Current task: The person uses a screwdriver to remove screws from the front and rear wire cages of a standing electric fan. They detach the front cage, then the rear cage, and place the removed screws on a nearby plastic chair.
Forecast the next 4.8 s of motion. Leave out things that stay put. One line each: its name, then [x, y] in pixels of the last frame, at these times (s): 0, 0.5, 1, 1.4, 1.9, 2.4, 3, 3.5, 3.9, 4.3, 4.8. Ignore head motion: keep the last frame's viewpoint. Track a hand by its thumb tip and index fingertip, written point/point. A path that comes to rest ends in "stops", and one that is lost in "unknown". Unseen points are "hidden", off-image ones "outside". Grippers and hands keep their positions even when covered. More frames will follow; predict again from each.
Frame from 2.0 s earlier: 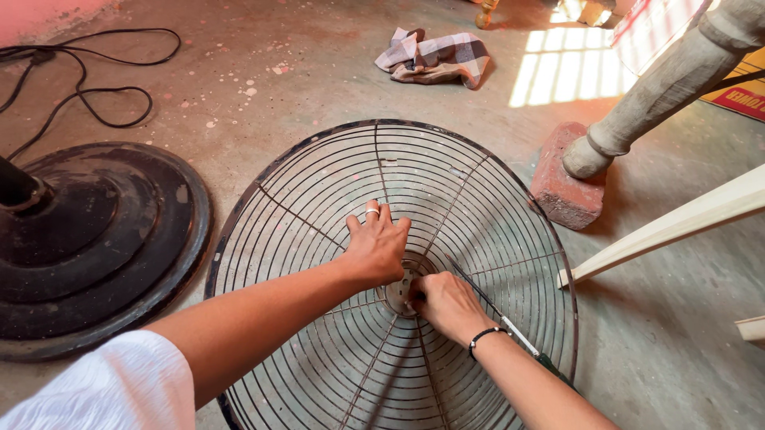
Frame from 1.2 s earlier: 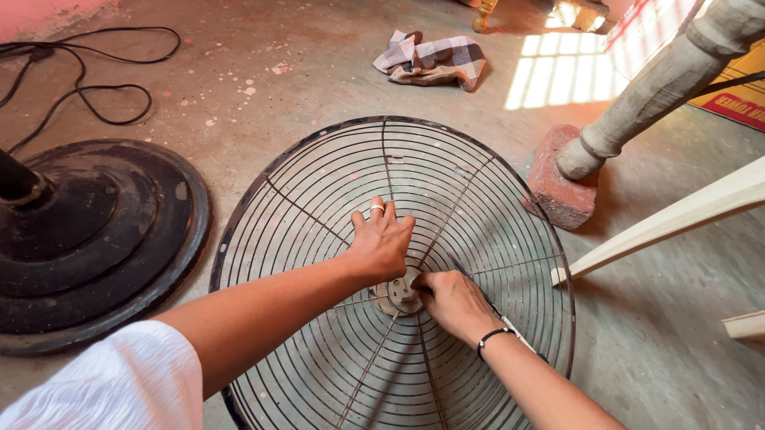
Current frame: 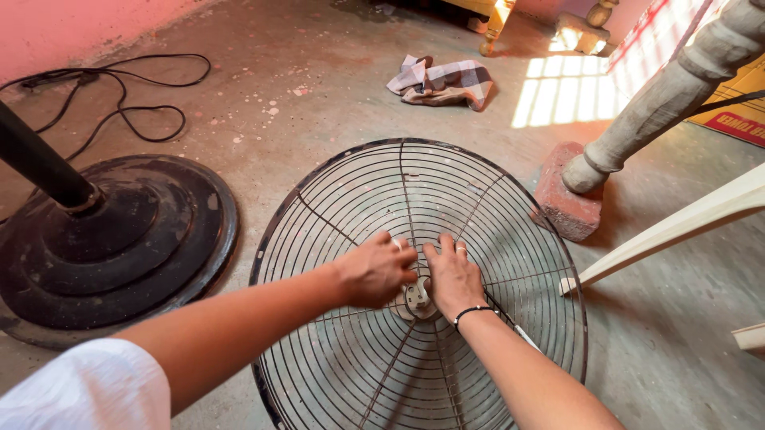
round wire front fan cage: [418, 294] [413, 301] [410, 280] [418, 278] [418, 272] [428, 279] [414, 216] [404, 193] [416, 148] [417, 131] [428, 129]
left hand: [400, 289]/[404, 279] [400, 347]/[398, 307] [399, 382]/[420, 308] outside/[447, 406] outside/[435, 417] outside/[431, 410] [344, 309]/[359, 306] [330, 265]/[345, 259] [367, 211]/[374, 206] [375, 203]/[388, 192] [441, 191]/[446, 172]
right hand: [431, 284]/[428, 252] [428, 286]/[420, 256] [427, 257]/[420, 231] [429, 257]/[422, 242] [431, 251]/[427, 233] [428, 254]/[423, 245] [391, 326]/[396, 270] [411, 294]/[404, 279] [431, 226]/[426, 218] [435, 212]/[429, 208] [458, 166]/[470, 148]

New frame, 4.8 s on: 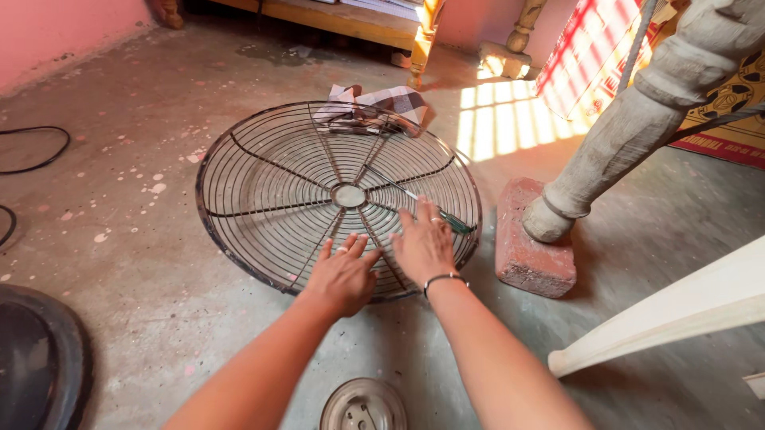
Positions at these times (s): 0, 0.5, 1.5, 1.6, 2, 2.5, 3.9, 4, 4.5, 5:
round wire front fan cage: [347, 197] [343, 200] [342, 188] [344, 185] [326, 224] stops
green-handled screwdriver: [416, 199] [417, 201] [405, 195] [402, 184] [337, 170] [357, 354] hidden hidden hidden hidden
round beige hub cap: [363, 413] [363, 413] [363, 413] [363, 413] [363, 413] [371, 411] outside outside outside hidden
left hand: [376, 274]/[379, 246] [388, 252]/[384, 218] [374, 258]/[371, 227] [377, 250]/[370, 215] [388, 199]/[365, 182] [346, 383]/[340, 378] outside outside unknown
right hand: [392, 236]/[403, 210] [435, 236]/[436, 205] [427, 218]/[435, 211] [424, 207]/[435, 201] [386, 245]/[394, 219] [370, 397]/[381, 357] outside outside outside unknown

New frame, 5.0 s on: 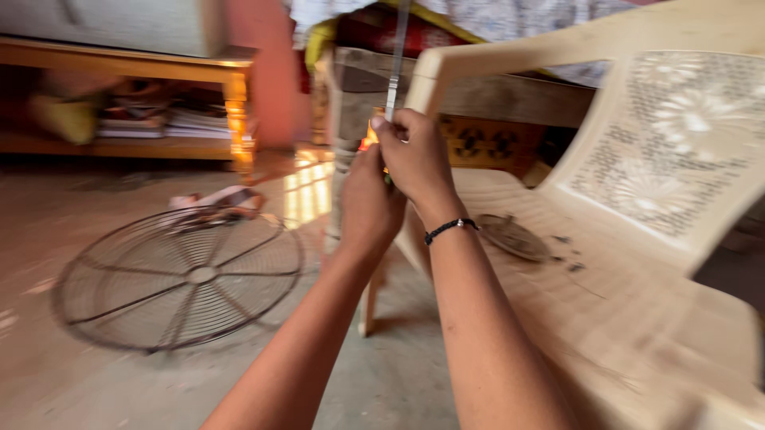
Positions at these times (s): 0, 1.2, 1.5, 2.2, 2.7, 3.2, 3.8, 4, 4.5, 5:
green-handled screwdriver: [393, 90] outside outside hidden hidden outside outside hidden hidden hidden
left hand: [401, 175]/[389, 148] outside unknown
right hand: [378, 119]/[383, 134] outside outside unknown

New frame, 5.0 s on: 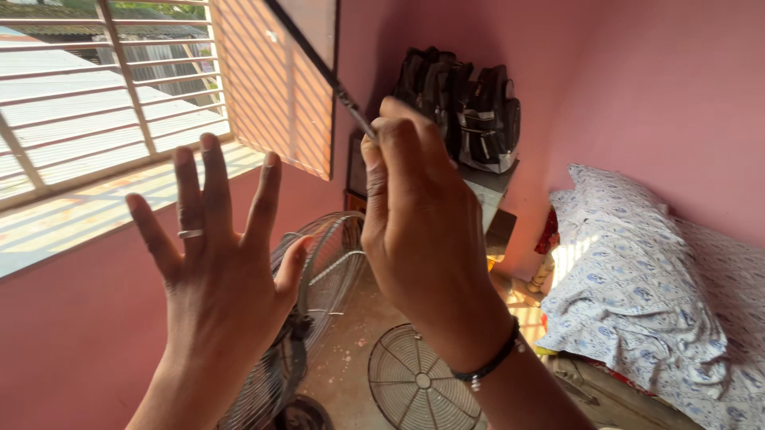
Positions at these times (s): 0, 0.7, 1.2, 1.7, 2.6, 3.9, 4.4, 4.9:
green-handled screwdriver: [341, 93] [237, 119] [251, 164] [254, 208] [266, 193] [328, 195] [327, 199] [346, 274]
black standing fan with rear cage: [287, 340] [287, 340] [287, 340] [287, 340] [297, 305] [339, 299] [338, 298] [348, 302]
left hand: [312, 246]/[273, 158] [260, 192]/[208, 110] [260, 183]/[254, 148] [243, 204]/[246, 200] [291, 292]/[304, 267] [325, 304]/[329, 265] [338, 297]/[330, 265] [328, 293]/[327, 262]
right hand: [368, 146]/[374, 137] [267, 156]/[271, 128] [283, 184]/[282, 171] [276, 227]/[290, 216] [281, 224]/[305, 215] [351, 218]/[364, 205] [346, 222]/[361, 211] [356, 308]/[380, 310]

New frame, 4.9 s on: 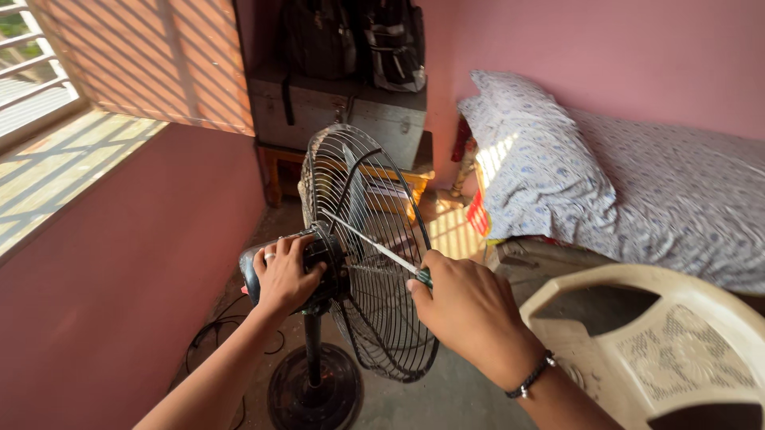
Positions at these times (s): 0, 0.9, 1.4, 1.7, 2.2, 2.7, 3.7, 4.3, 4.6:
green-handled screwdriver: [385, 252] [335, 307] [342, 308] [339, 305] [345, 300] [351, 302] [339, 295] [353, 300] [355, 296]
black standing fan with rear cage: [329, 265] [313, 262] [315, 262] [313, 259] [313, 259] [314, 263] [317, 261] [320, 260] [323, 262]
left hand: [323, 267]/[307, 236] [314, 265]/[322, 246] [311, 266]/[319, 251] [309, 265]/[324, 252] [309, 267]/[327, 253] [313, 269]/[336, 255] [310, 260]/[332, 255] [319, 261]/[330, 237] [322, 264]/[339, 238]
right hand: [412, 283]/[432, 276] [357, 349]/[359, 330] [371, 350]/[366, 327] [368, 347]/[366, 323] [365, 337]/[372, 316] [366, 321]/[369, 319] [351, 320]/[355, 311] [368, 328]/[371, 321] [369, 322]/[374, 315]

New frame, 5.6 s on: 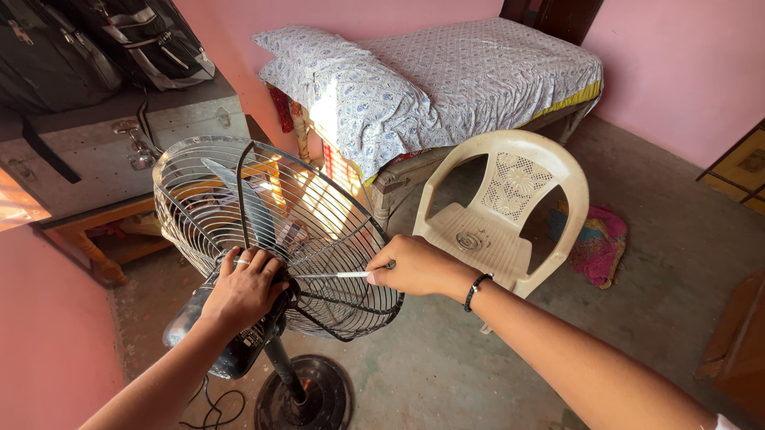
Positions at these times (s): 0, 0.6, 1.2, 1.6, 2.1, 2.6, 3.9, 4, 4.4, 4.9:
right hand: [372, 280]/[369, 274] [371, 277]/[370, 275] [376, 265]/[369, 268] [372, 259]/[370, 264] [367, 278]/[368, 278] [366, 286]/[383, 282] [366, 272]/[373, 279] [364, 281]/[373, 278] [376, 279]/[395, 282] [364, 265]/[381, 276]

